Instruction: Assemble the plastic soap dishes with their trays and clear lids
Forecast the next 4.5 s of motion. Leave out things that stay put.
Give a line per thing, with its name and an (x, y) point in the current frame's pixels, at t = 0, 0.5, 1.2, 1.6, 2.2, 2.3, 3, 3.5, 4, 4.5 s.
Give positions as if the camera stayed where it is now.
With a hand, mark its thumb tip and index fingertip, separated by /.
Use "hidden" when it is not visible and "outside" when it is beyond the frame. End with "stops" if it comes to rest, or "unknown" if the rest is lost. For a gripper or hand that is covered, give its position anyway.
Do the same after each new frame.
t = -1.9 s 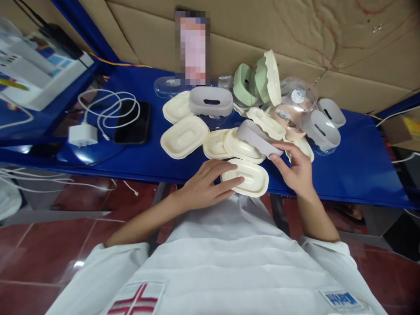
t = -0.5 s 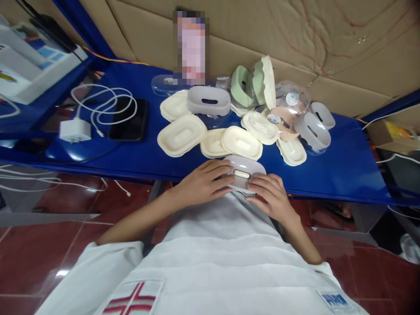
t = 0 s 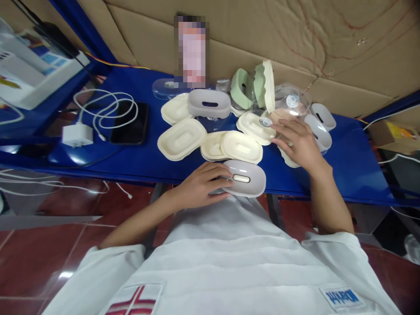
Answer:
gray slotted soap tray: (243, 178) (243, 178) (239, 178) (239, 177) (239, 178) (239, 178) (346, 156) stops
clear lid with sticker: (274, 124) (275, 132) (240, 174) (240, 173) (239, 174) (239, 174) (347, 151) stops
cream soap dish base: (241, 147) (241, 147) (241, 147) (241, 147) (241, 147) (241, 147) (241, 147) (243, 153) (241, 173) (243, 161)
left hand: (229, 194)/(233, 186) (230, 194)/(233, 187) (230, 193)/(236, 172) (230, 196)/(231, 173) (229, 194)/(229, 173) (229, 194)/(229, 174) (228, 187)/(236, 178) (223, 174)/(227, 170) (190, 161)/(198, 145) (212, 141)/(210, 137)
right hand: (272, 141)/(270, 127) (273, 142)/(272, 130) (251, 197)/(248, 186) (253, 195)/(249, 185) (249, 194)/(249, 187) (246, 195)/(249, 183) (332, 154)/(358, 150) (262, 174)/(259, 162) (251, 192)/(244, 186) (243, 183)/(236, 174)

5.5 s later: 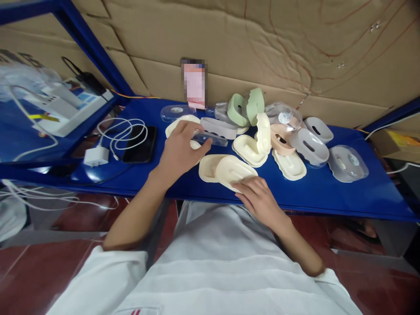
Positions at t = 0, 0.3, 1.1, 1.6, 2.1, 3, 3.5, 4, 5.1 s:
cream soap dish base: (236, 172) (227, 162) (235, 193) (238, 190) (238, 189) (235, 206) (238, 200) (216, 201) (217, 203)
clear lid with sticker: (210, 138) (187, 138) (235, 183) (238, 182) (239, 177) (247, 174) (251, 173) (251, 173) (247, 172)
gray slotted soap tray: (310, 146) (310, 146) (310, 146) (310, 146) (310, 146) (310, 146) (298, 156) (232, 195) (220, 190)
left hand: (207, 139)/(203, 131) (195, 149)/(189, 137) (229, 205)/(233, 189) (230, 202)/(234, 187) (229, 200)/(234, 181) (218, 219)/(220, 217) (222, 211)/(225, 208) (211, 208)/(218, 194) (209, 205)/(213, 185)
right hand: (237, 195)/(229, 185) (232, 182)/(223, 175) (238, 209)/(239, 187) (246, 203)/(241, 182) (252, 194)/(248, 175) (259, 185)/(260, 167) (298, 179)/(300, 166) (234, 218)/(225, 212) (260, 191)/(255, 175)

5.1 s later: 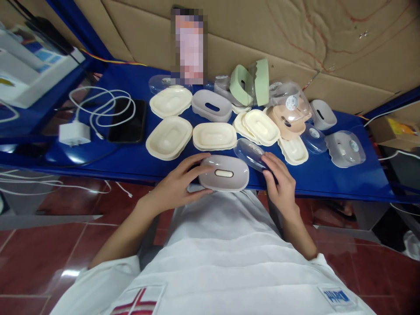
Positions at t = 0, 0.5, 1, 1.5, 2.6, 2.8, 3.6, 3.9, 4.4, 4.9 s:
clear lid with sticker: (252, 155) (223, 168) (225, 168) (226, 168) (369, 156) (382, 161) stops
gray slotted soap tray: (224, 173) (222, 173) (224, 174) (225, 174) (367, 160) (381, 165) (376, 164) stops
cream soap dish base: (215, 136) (215, 136) (215, 136) (215, 136) (215, 136) (215, 136) (217, 142) (229, 175) stops
peach slotted soap tray: (287, 121) (287, 121) (287, 121) (287, 121) (287, 121) (287, 121) (279, 130) (229, 158) (227, 161) (226, 162)
clear lid with sticker: (293, 103) (293, 103) (293, 103) (293, 103) (293, 103) (293, 103) (293, 103) (293, 103) (293, 103) (288, 148)
left hand: (210, 188)/(215, 168) (214, 191)/(213, 161) (216, 189)/(216, 161) (216, 189)/(216, 162) (197, 166)/(202, 156) (199, 167)/(204, 159) (210, 172)/(218, 158) (212, 175)/(219, 165) (212, 174)/(218, 169) (211, 173)/(216, 162)
right hand: (263, 175)/(259, 159) (238, 188)/(227, 178) (240, 188)/(235, 179) (237, 192)/(235, 174) (349, 161)/(385, 158) (345, 157)/(360, 144) (286, 148)/(287, 138) (251, 177)/(243, 168) (254, 167)/(256, 154) (276, 161)/(286, 145)

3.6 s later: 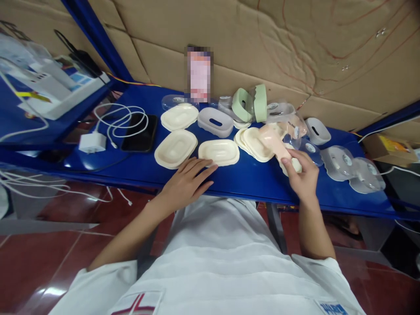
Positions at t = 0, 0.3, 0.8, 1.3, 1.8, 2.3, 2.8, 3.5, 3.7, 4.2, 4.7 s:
cream soap dish base: (219, 153) (228, 184) (227, 185) (226, 186) (224, 186) hidden hidden hidden hidden hidden hidden
peach slotted soap tray: (275, 144) (229, 168) (227, 171) (225, 172) (223, 172) (226, 178) (281, 159) (344, 137) stops
clear lid with sticker: (292, 133) (292, 133) (292, 133) (282, 161) (223, 168) (227, 174) (289, 153) (346, 133) stops
cream soap dish base: (176, 149) (176, 149) (176, 149) (176, 149) (176, 149) (176, 149) (195, 158) (213, 167) (204, 158) (190, 152) (190, 152)
cream soap dish base: (257, 144) (257, 144) (257, 144) (257, 144) (257, 144) (257, 144) (257, 144) (258, 145) (263, 150) (248, 164) (243, 176)
gray slotted soap tray: (215, 122) (215, 122) (215, 122) (215, 122) (215, 122) (215, 122) (215, 122) (215, 122) (215, 122) (217, 122) (240, 158)
left hand: (211, 182)/(219, 168) (212, 184)/(219, 175) (212, 184)/(218, 178) (211, 183)/(217, 171) (210, 184)/(214, 165) (207, 187)/(212, 173) (202, 176)/(206, 163) (204, 181)/(215, 180) (197, 174)/(207, 170) (205, 134)/(211, 127) (229, 165)/(234, 165)
right hand: (282, 160)/(283, 151) (250, 187)/(241, 178) (253, 178)/(254, 165) (273, 173)/(282, 158) (236, 190)/(229, 173) (235, 197)/(236, 169) unknown

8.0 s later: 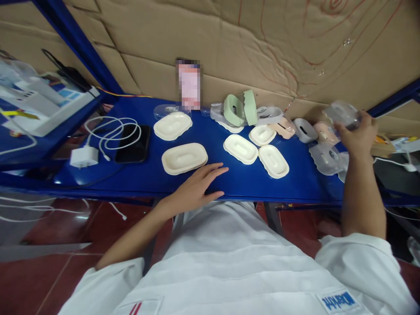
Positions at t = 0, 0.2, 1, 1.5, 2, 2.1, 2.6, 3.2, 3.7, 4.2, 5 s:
cream soap dish base: (184, 158) (184, 158) (185, 157) (189, 150) stops
gray slotted soap tray: (343, 117) (347, 126) (341, 136) (340, 140) stops
clear lid with sticker: (344, 113) (349, 123) (342, 133) (341, 137) stops
cream soap dish base: (241, 149) (241, 149) (241, 149) (241, 149) (241, 149) (241, 149) (241, 149) (234, 172) (232, 172) (230, 176) (229, 176)
peach slotted soap tray: (282, 128) (282, 128) (282, 128) (282, 127) (277, 135) (276, 137) (248, 143) (233, 160) (231, 160) (229, 164) (229, 165)
clear lid with sticker: hidden hidden hidden hidden hidden hidden (252, 116) (252, 116) (252, 116) (250, 117) (238, 132)
left hand: (222, 192)/(228, 169) (222, 192)/(228, 175) (203, 168)/(205, 161) (203, 167)/(203, 152) (229, 184)/(234, 162) (229, 185)/(234, 161) (229, 175)/(237, 158) (223, 175)/(232, 164) (224, 176)/(228, 172) (224, 181)/(228, 177) (225, 182)/(225, 177)
right hand: (330, 125)/(359, 114) (337, 128)/(363, 123) (336, 131)/(340, 129) (279, 141)/(278, 133) (278, 134)/(280, 133) (275, 136)/(276, 135) (248, 154)/(244, 149) (236, 180)/(227, 167) (240, 176)/(227, 165) (252, 126)/(253, 122) (249, 140)/(254, 138)

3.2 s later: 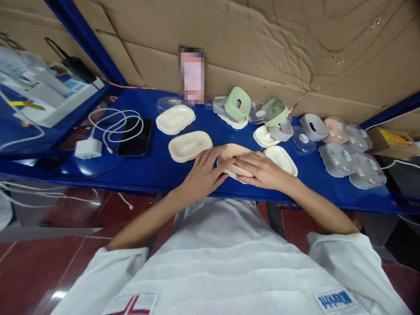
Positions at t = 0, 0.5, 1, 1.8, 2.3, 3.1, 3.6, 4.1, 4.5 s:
cream soap dish base: (234, 171) (232, 172) (230, 175) (229, 176) (226, 177) hidden hidden hidden hidden
peach slotted soap tray: (234, 157) (233, 158) (231, 162) (230, 163) (227, 166) (224, 163) (226, 167) (329, 112) (341, 123)
clear lid with sticker: (259, 113) (259, 113) (255, 111) (241, 128) (229, 148) (222, 159) (225, 163) (332, 107) (343, 119)
left hand: (224, 173)/(234, 161) (225, 174)/(230, 169) (225, 178)/(229, 175) (226, 180)/(226, 175) (226, 177)/(232, 155) (223, 176)/(224, 152) (224, 179)/(228, 156) (224, 178)/(231, 162) (224, 179)/(229, 168)
right hand: (238, 178)/(229, 165) (242, 174)/(229, 163) (258, 122)/(258, 117) (253, 136)/(259, 134) (257, 140)/(255, 143) (238, 174)/(221, 162) (236, 182)/(228, 157) (317, 124)/(344, 105) (328, 134)/(354, 120)

